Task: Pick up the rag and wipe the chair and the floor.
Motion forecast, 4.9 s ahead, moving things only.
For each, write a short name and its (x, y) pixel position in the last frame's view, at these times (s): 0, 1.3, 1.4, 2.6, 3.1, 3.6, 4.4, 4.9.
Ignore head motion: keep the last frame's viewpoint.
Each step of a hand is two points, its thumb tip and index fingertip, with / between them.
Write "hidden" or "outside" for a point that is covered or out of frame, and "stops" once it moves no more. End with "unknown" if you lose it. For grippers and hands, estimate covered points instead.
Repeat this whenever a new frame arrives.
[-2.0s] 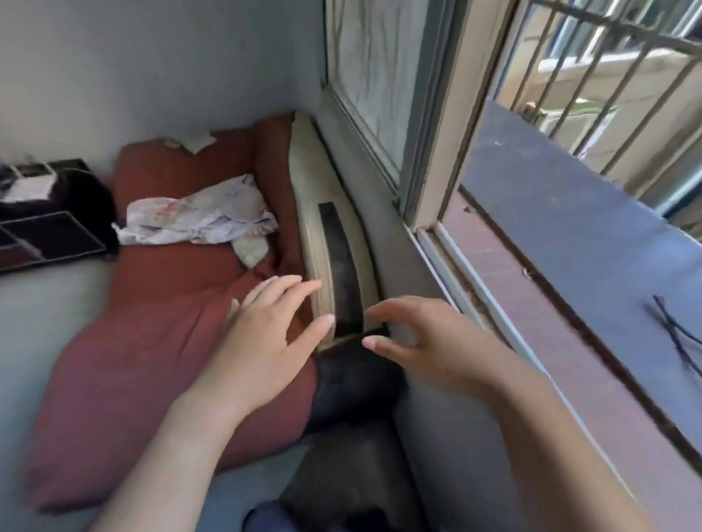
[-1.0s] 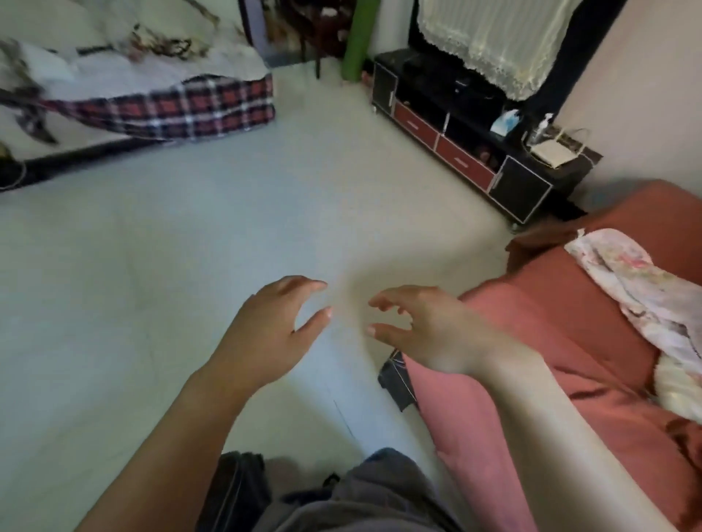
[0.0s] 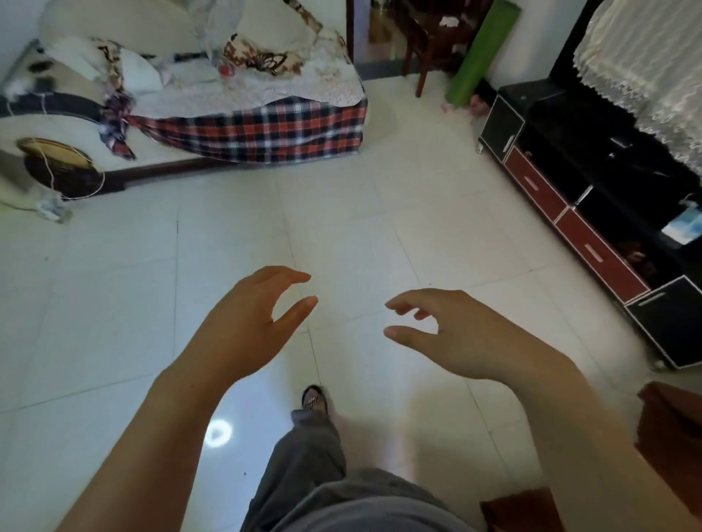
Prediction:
left hand: (315, 301)/(313, 273) outside outside outside outside outside outside (438, 7)/(437, 11)
right hand: (384, 326)/(380, 302) outside/(385, 2) outside outside outside outside outside/(450, 2) (439, 19)/(445, 18)

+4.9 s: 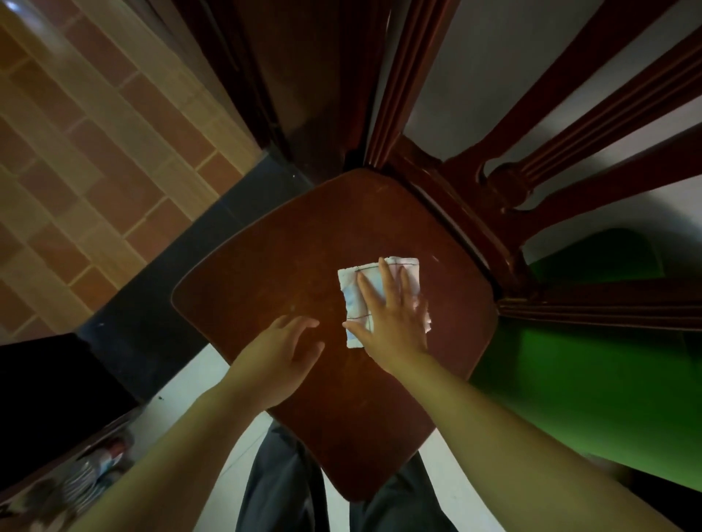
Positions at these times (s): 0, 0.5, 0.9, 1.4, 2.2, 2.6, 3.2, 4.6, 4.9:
small white checked rag: (382, 301) (371, 315) (479, 468) hidden hidden hidden hidden hidden hidden
left hand: (326, 336)/(323, 311) (332, 343)/(329, 313) (412, 495)/(409, 387) unknown
right hand: (343, 322)/(361, 272) (366, 320)/(365, 285) (481, 510)/(497, 414) unknown

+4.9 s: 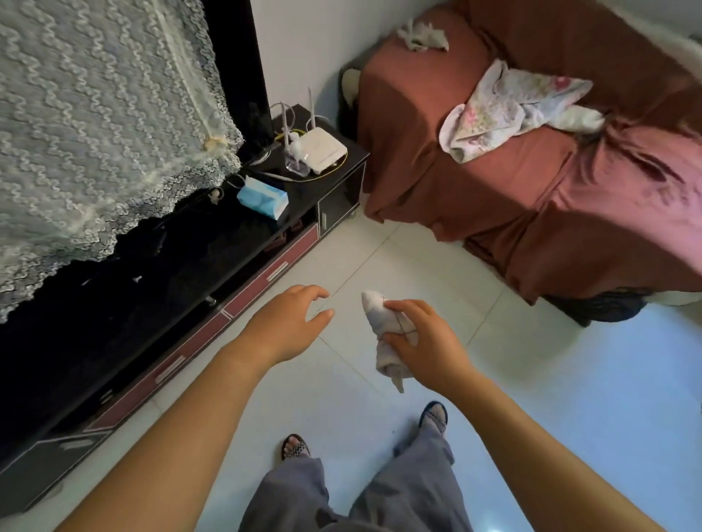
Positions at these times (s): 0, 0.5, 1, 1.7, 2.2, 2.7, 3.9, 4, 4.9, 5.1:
small white checked rag: (389, 335) (424, 234) (378, 256) (356, 296) (355, 295) (348, 282) (335, 282) (335, 281) (363, 278) (363, 275)
left hand: (331, 307)/(330, 289) (379, 255)/(365, 248) (339, 276)/(327, 267) (334, 308)/(324, 298) (332, 314)/(325, 306) (324, 299)/(315, 290) (323, 300)/(313, 291) (323, 300)/(316, 291) (341, 282)/(335, 273) (341, 282)/(335, 273)
right hand: (390, 329)/(382, 303) (424, 232)/(412, 218) (379, 253)/(372, 243) (357, 298)/(351, 290) (355, 301)/(350, 292) (343, 288)/(343, 277) (329, 287)/(327, 278) (330, 287)/(328, 278) (358, 283)/(357, 272) (357, 280)/(357, 269)

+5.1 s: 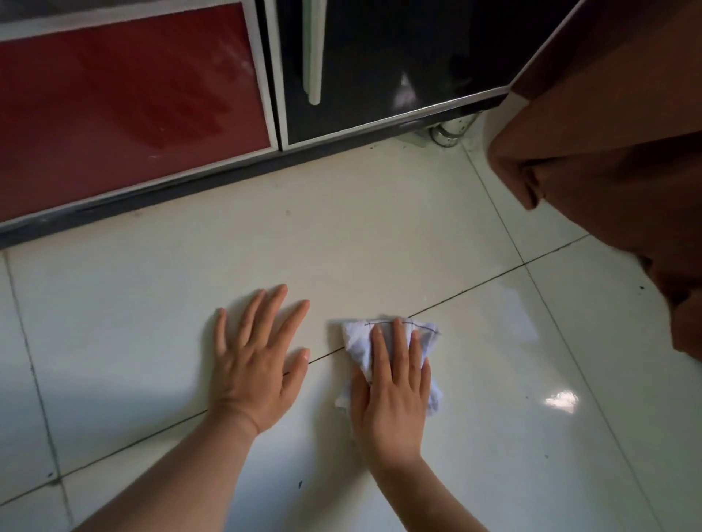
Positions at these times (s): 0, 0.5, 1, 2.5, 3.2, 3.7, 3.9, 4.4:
small white checked rag: (391, 362) (401, 271) (376, 291) (206, 291) (197, 381) (116, 420) (123, 378) (50, 402)
left hand: (302, 352)/(300, 304) (302, 351)/(299, 303) (296, 356)/(293, 311) (104, 394)/(97, 339) outside outside outside outside
right hand: (360, 371)/(380, 328) (374, 285)/(386, 249) (357, 303)/(357, 257) (171, 304)/(184, 259) (172, 385)/(186, 330) (86, 424)/(109, 369) (85, 390)/(110, 332) (20, 428)/(26, 372)

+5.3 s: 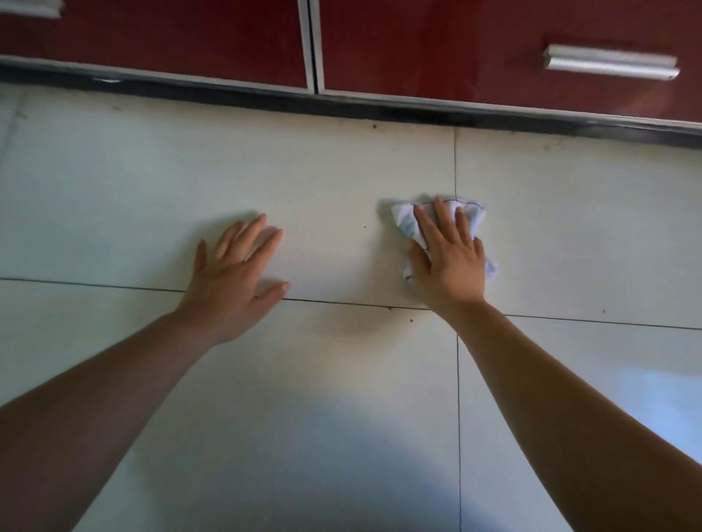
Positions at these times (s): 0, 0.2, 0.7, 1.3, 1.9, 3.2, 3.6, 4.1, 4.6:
small white checked rag: (442, 241) (434, 269) (399, 283) (377, 271) (314, 239) (271, 330) (248, 295) (202, 313) (192, 360)
left hand: (292, 283)/(277, 228) (292, 318)/(252, 235) (293, 320)/(254, 235) (224, 290)/(208, 243) (207, 291)/(193, 248) (115, 381)/(103, 327) (103, 425)/(95, 367) (113, 419)/(65, 359) (113, 420)/(70, 358)
right hand: (412, 241)/(415, 205) (408, 278)/(407, 243) (371, 300)/(364, 263) (355, 288)/(345, 255) (290, 253)/(281, 217) (249, 364)/(233, 325) (217, 314)/(208, 271) (174, 339)/(162, 294) (175, 395)/(159, 355)

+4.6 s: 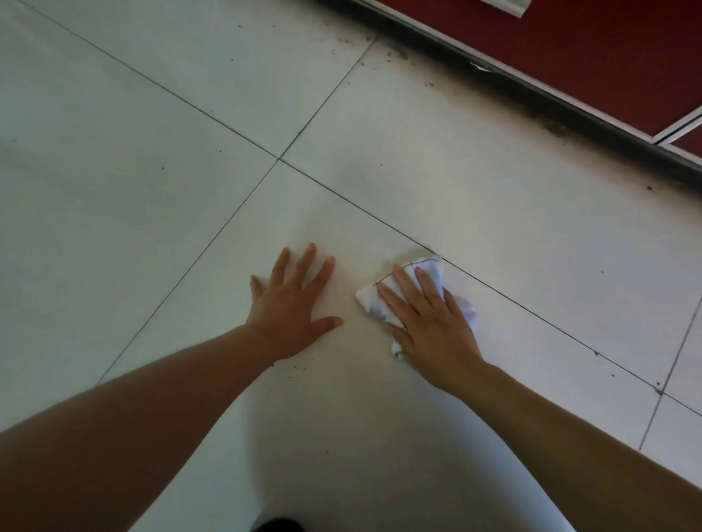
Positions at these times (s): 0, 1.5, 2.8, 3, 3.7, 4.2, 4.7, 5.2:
small white checked rag: (414, 305) (495, 210) (646, 435) (622, 422) (486, 370) (468, 281) (405, 353) (591, 378)
left hand: (341, 317)/(331, 256) (423, 290)/(412, 213) (554, 368)/(578, 307) (508, 358)/(537, 309) (373, 331)/(390, 283) (345, 333)/(343, 276) (316, 329)/(324, 276) (483, 344)/(503, 295)
right hand: (391, 324)/(386, 287) (463, 211)/(468, 179) (612, 438)/(611, 393) (591, 421)/(589, 378) (468, 394)/(461, 351) (443, 284)/(449, 247) (387, 382)/(371, 336) (565, 398)/(568, 348)

